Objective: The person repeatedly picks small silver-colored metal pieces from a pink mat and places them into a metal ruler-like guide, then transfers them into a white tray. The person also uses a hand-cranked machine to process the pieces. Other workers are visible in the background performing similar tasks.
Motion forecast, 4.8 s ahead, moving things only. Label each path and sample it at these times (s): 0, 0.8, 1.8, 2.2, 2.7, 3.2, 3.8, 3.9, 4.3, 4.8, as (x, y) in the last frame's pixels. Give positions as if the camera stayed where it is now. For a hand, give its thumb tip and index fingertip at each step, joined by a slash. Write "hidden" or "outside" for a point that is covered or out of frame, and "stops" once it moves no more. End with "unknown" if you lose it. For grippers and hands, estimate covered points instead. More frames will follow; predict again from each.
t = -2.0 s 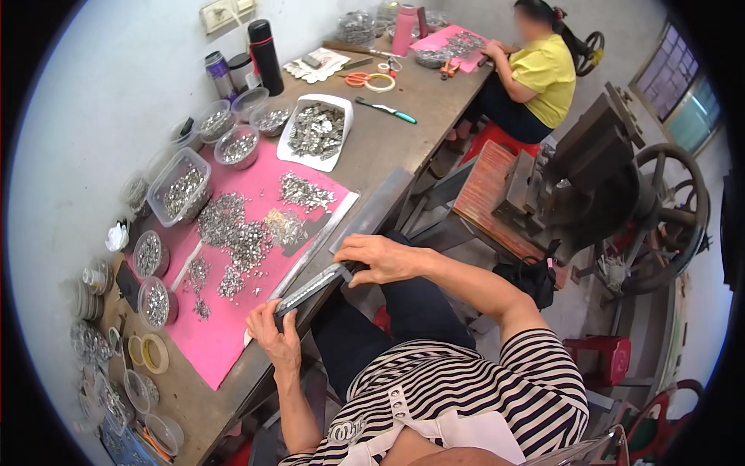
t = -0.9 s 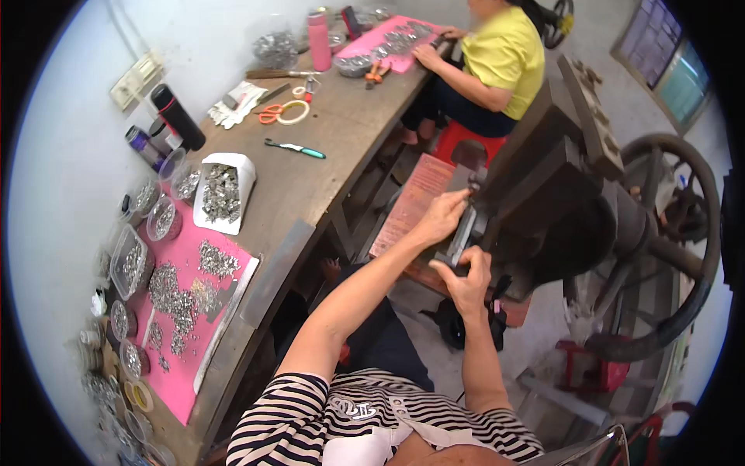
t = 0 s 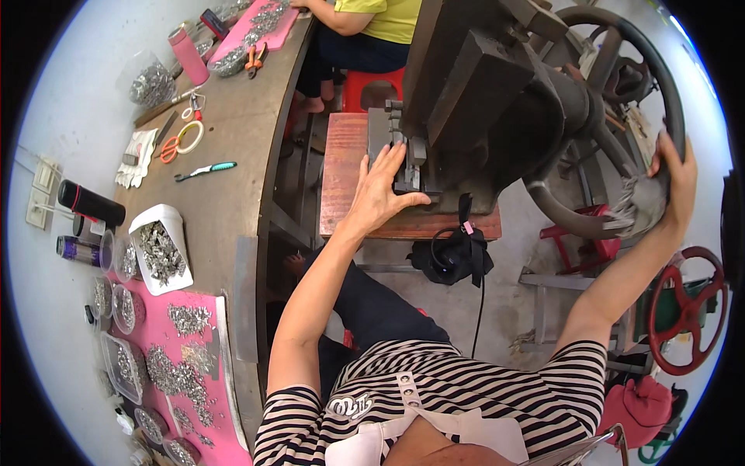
dark slotted metal jig: (407, 165) (412, 168) (404, 158) (297, 276) (248, 379) (245, 371) (247, 381) (246, 383) (243, 387) (245, 379)
silver metal bar: (411, 165) hidden hidden (276, 290) (233, 388) (236, 423) (241, 459) (244, 456) (231, 462) (231, 462)
large iron press handwheel: (604, 122) (601, 119) (602, 120) (587, 132) stops
left hand: (429, 206)/(400, 144) (429, 196)/(401, 139) (408, 176)/(400, 157) (290, 294)/(275, 287) (253, 393)/(242, 393) (247, 390)/(237, 386) (258, 444)/(248, 439) (262, 441)/(256, 433) (254, 399)/(230, 405) (255, 398)/(237, 401)
right hand: (661, 130)/(660, 135) (659, 108)/(661, 99) (673, 130)/(675, 115) (324, 278)/(306, 245) (256, 357)/(237, 356) (254, 376)/(225, 362) (251, 370)/(226, 359) (250, 369)/(228, 360) (245, 371)/(229, 366) (169, 277)/(159, 266)

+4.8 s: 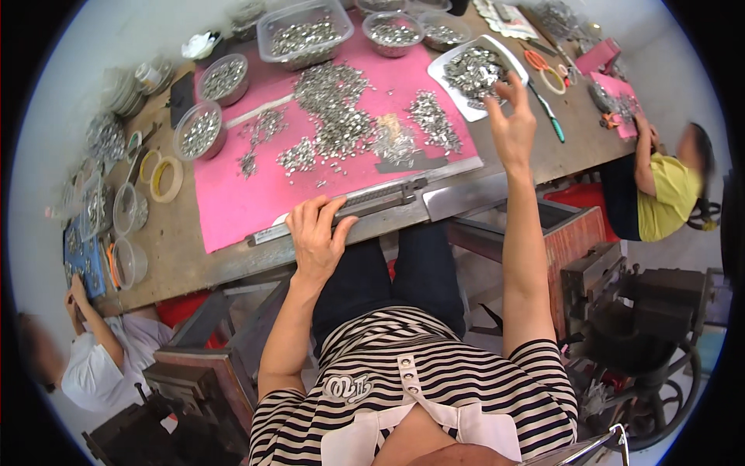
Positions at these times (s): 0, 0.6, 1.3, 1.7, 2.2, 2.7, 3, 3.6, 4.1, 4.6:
dark slotted metal jig: (375, 202) (395, 196) (381, 202) (392, 198) (395, 197) (380, 201) (380, 201) (385, 199) (394, 195) (411, 197)
left hand: (354, 219)/(342, 199) (402, 171)/(403, 162) (403, 145)/(403, 144) (384, 194)/(383, 189) (389, 190)/(388, 183) (409, 126)/(406, 122) (407, 124)/(405, 120) (376, 191)/(375, 187) (381, 196)/(381, 191) (423, 144)/(418, 140)
right hand: (483, 98)/(489, 85) (448, 161)/(447, 157) (410, 187)/(414, 182) (401, 192)/(404, 187) (415, 183)/(416, 178) (446, 150)/(447, 146) (441, 149)/(441, 144) (440, 147)/(441, 144) (440, 148)/(438, 145) (436, 152)/(442, 147)

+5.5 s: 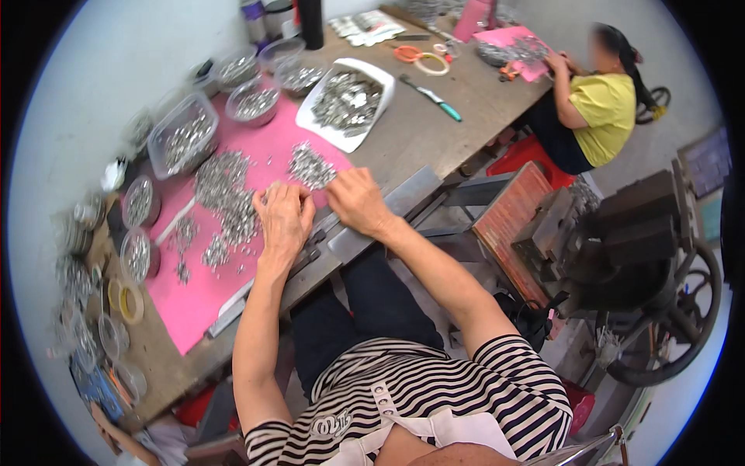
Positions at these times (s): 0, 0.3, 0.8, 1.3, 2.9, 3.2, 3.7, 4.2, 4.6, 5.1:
dark slotted metal jig: (300, 261) (285, 269) (288, 271) (294, 264) (299, 261) (305, 256) (309, 258) (296, 265) stops
left hand: (308, 198)/(304, 196) (281, 255)/(278, 251) (289, 262)/(286, 259) (298, 253)/(283, 246) (285, 259)/(283, 252) (291, 259)/(287, 257) (305, 193)/(307, 190) (239, 238)/(223, 219) (282, 275)/(258, 247) (222, 278)/(216, 279)
right hand: (331, 194)/(334, 189) (318, 231)/(320, 226) (306, 254)/(302, 250) (319, 236)/(315, 231) unknown

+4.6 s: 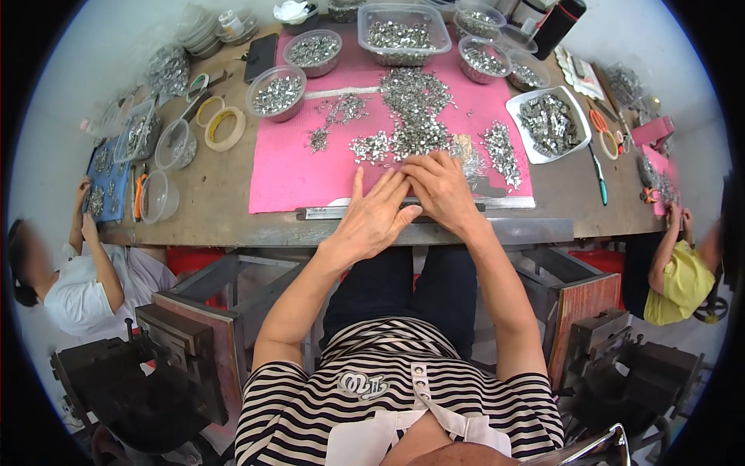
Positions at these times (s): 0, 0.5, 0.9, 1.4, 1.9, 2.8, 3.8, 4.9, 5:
left hand: (416, 214)/(405, 173) (348, 174)/(340, 171) (358, 172)/(352, 169) (358, 170)/(357, 169) (358, 170)/(357, 168) (399, 211)/(398, 205) (397, 209)/(400, 198) (401, 204)/(401, 194) (402, 203)/(402, 193)
right hand: (413, 180)/(407, 170) (412, 170)/(413, 165) (414, 167)/(415, 163) (398, 164)/(402, 160) (415, 184)/(418, 182) (423, 209)/(424, 202) stops

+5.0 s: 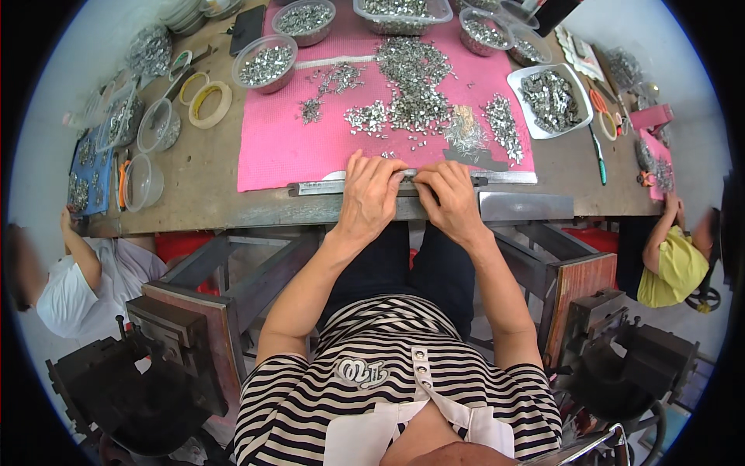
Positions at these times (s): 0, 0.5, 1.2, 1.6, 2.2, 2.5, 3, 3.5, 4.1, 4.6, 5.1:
dark slotted metal jig: (411, 188) (420, 185) (413, 185) (413, 185) (413, 185) (413, 185) (427, 185) (420, 185) stops
left hand: (402, 176)/(401, 165) (383, 159)/(357, 127) (398, 167)/(386, 144) (362, 142)/(359, 138) (365, 144)/(363, 138) (366, 141)/(364, 137) (409, 183)/(410, 178) (380, 157)/(380, 152) (364, 141)/(361, 138) stops
right hand: (421, 185)/(422, 178) (429, 164)/(427, 157) (420, 158)/(415, 146) (387, 140)/(387, 134) (387, 143)/(385, 139) (385, 147)/(388, 142) (435, 176)/(438, 171) (428, 186)/(427, 179) (403, 151)/(381, 135) (399, 146)/(399, 141) (389, 145)/(390, 140)

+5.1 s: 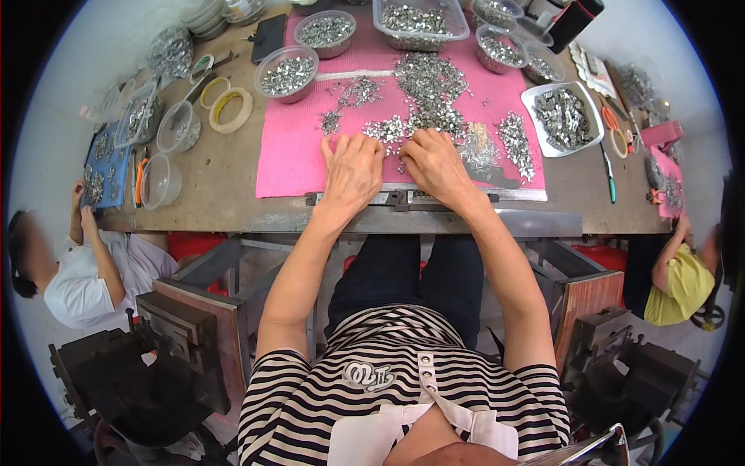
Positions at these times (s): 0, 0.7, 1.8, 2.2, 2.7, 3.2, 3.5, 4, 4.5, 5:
dark slotted metal jig: (431, 202) (442, 200) (430, 201) (430, 201) (450, 201) (440, 198) (435, 208) (436, 212) (443, 202) (434, 200)
left hand: (377, 152)/(378, 151) (429, 196)/(428, 192) (381, 159)/(376, 156) (384, 153)/(379, 150) (440, 197)/(439, 193) (411, 197)/(410, 182) (397, 214)/(387, 199) (399, 218)/(388, 207) (418, 177)/(412, 168) (426, 163)/(420, 159)
right hand: (405, 159)/(406, 154) (452, 191)/(456, 185) (407, 167)/(403, 163) (414, 164)/(415, 159) (457, 199)/(461, 195) (473, 206)/(479, 191) (469, 215)/(479, 202) (469, 218)/(479, 207) (469, 184)/(472, 178) (453, 189)/(457, 188)

